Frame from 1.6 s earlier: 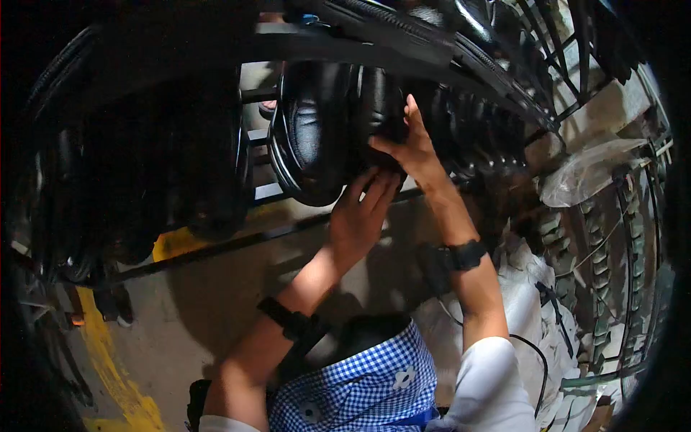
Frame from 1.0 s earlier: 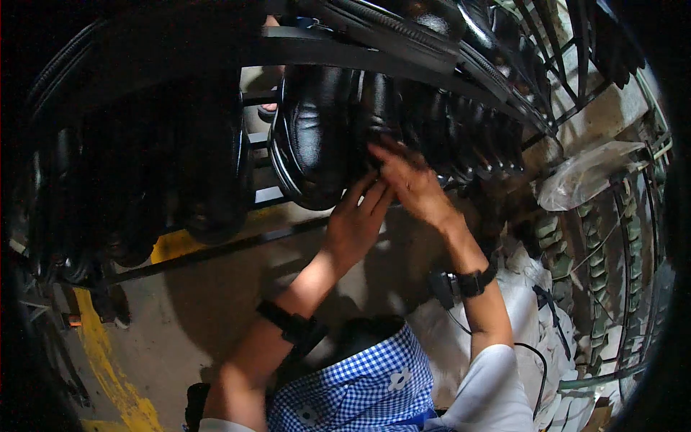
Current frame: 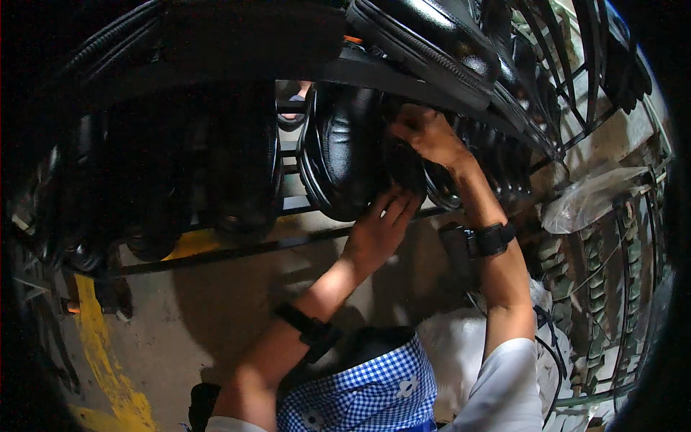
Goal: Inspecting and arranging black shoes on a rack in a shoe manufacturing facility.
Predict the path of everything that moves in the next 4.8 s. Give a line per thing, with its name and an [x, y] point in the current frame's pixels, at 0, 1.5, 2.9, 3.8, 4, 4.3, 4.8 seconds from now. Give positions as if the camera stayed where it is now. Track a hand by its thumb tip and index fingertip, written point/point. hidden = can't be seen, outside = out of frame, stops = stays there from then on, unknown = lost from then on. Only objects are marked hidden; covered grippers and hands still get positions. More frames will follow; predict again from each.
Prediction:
left hand: [398, 228]/[417, 195] [400, 226]/[416, 195] [398, 220]/[416, 193] [399, 225]/[412, 187] [395, 224]/[413, 188] [397, 228]/[413, 189] [387, 195]/[387, 147]
right hand: [394, 129]/[400, 121] [406, 136]/[419, 131] [436, 181]/[452, 146] [381, 128]/[381, 102] [375, 127]/[380, 115] [384, 108]/[388, 93] [381, 130]/[380, 120]

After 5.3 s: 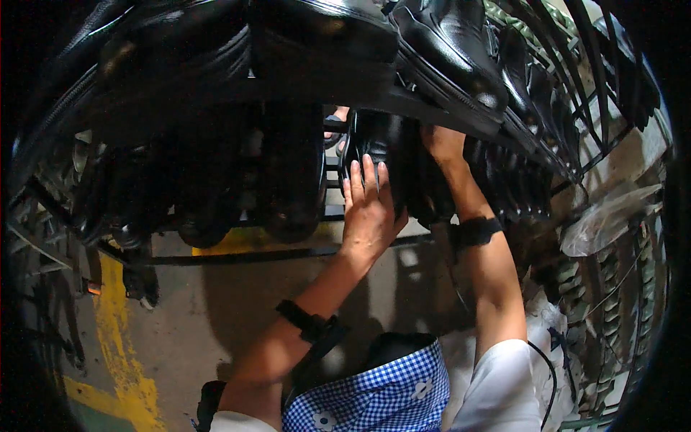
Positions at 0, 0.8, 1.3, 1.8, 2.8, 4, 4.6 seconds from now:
black leather shoe: [378, 164] [378, 163] [381, 163] [379, 162] [361, 178] stops
left hand: [400, 210]/[382, 164] [408, 210]/[386, 164] [408, 210]/[383, 162] [407, 211]/[376, 162] [349, 192]/[289, 153] stops
right hand: [423, 114]/[426, 100] [402, 149]/[406, 144] [403, 142]/[402, 138] [418, 147]/[411, 148] [324, 125]/[321, 107] [314, 109]/[328, 123] [309, 116]/[321, 105]

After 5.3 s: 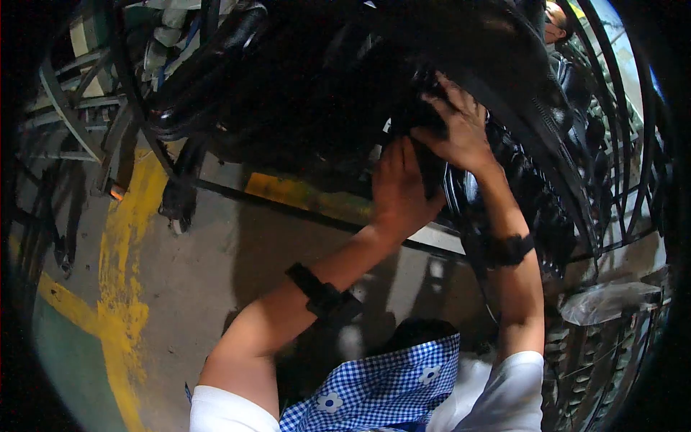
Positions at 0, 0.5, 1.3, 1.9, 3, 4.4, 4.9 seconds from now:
left hand: [433, 193]/[400, 139] [434, 190]/[403, 137] [375, 139]/[325, 91] [373, 143]/[328, 96] [379, 143]/[337, 97] [290, 142]/[250, 87] [302, 154]/[257, 97]
right hand: [423, 127]/[428, 101] [424, 112]/[420, 101] [402, 121]/[402, 111] [411, 97]/[414, 86] [387, 105]/[392, 106] [358, 59]/[347, 49] [303, 57]/[311, 46]

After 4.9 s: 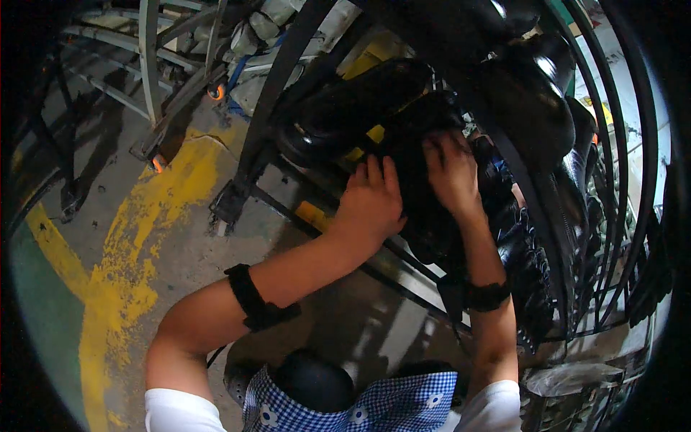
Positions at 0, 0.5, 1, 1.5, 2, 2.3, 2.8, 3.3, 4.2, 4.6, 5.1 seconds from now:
black leather shoe: [354, 110] [354, 110] [354, 110] [354, 110] [354, 110] [354, 110] [354, 110] [354, 110] [333, 105] [335, 104] [338, 98]
left hand: [398, 217]/[384, 157] [396, 217]/[381, 159] [398, 221]/[386, 161] [397, 214]/[382, 158] [391, 218]/[377, 161] [389, 218]/[379, 160] [388, 217]/[377, 162] [373, 205]/[357, 142] [321, 165]/[308, 115] [318, 165]/[307, 114] [327, 164]/[311, 108]
right hand: [430, 142]/[435, 132] [411, 134]/[422, 134] [416, 138]/[426, 135] [404, 144]/[414, 122] [393, 131]/[400, 116] [389, 132]/[402, 113] [399, 126]/[405, 118] [409, 111]/[422, 108] [384, 111]/[393, 108] [387, 96]/[390, 89] [360, 107]/[365, 111]

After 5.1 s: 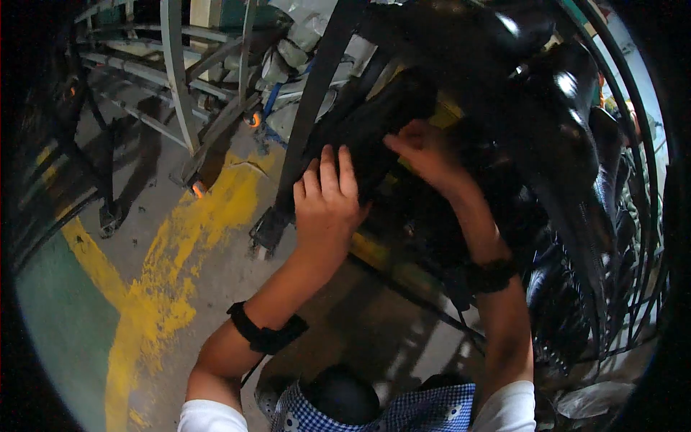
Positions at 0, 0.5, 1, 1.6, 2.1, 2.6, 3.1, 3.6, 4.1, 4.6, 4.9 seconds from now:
black leather shoe: [369, 132] [360, 141] [359, 139] [352, 146] hidden hidden hidden hidden hidden hidden hidden
left hand: [362, 199]/[343, 146] [355, 209]/[339, 153] [353, 207]/[336, 150] [331, 188]/[329, 152] [321, 179]/[320, 136] [480, 331]/[494, 329] [573, 347]/[588, 341] [582, 332]/[601, 306] [570, 333]/[591, 310] [571, 337]/[582, 314] [573, 338]/[587, 314]
right hand: [392, 140]/[397, 143] [379, 139]/[388, 142] [381, 133]/[388, 146] [399, 220]/[400, 233] [545, 329]/[541, 330] [606, 355]/[602, 350] [618, 322]/[614, 320] [605, 281]/[608, 274] [602, 278]/[607, 271] [599, 280]/[599, 275] [596, 280]/[593, 280]

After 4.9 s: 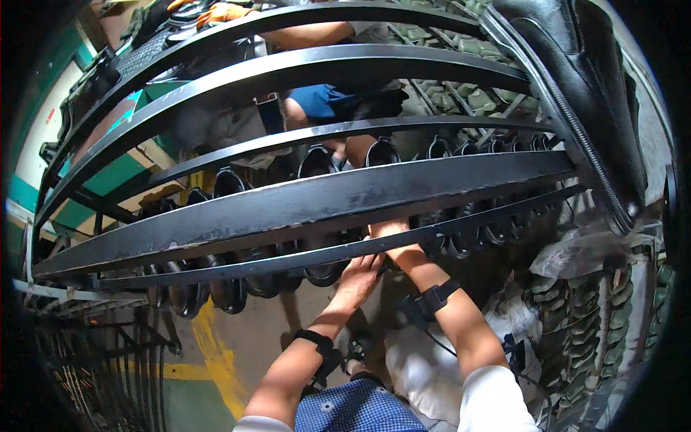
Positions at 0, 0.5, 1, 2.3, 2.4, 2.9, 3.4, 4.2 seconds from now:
left hand: [379, 275]/[382, 250] [383, 280]/[385, 254] [384, 277]/[385, 251] [338, 255]/[325, 248] [339, 256]/[328, 246] [337, 253]/[328, 244] [350, 254]/[336, 250] [342, 250]/[305, 235]
right hand: [374, 215]/[377, 212] [376, 238]/[379, 237] [359, 213]/[359, 198] [357, 210]/[369, 217] [378, 210]/[387, 215] [361, 245]/[364, 237] [336, 223]/[339, 221] [339, 230]/[344, 229]

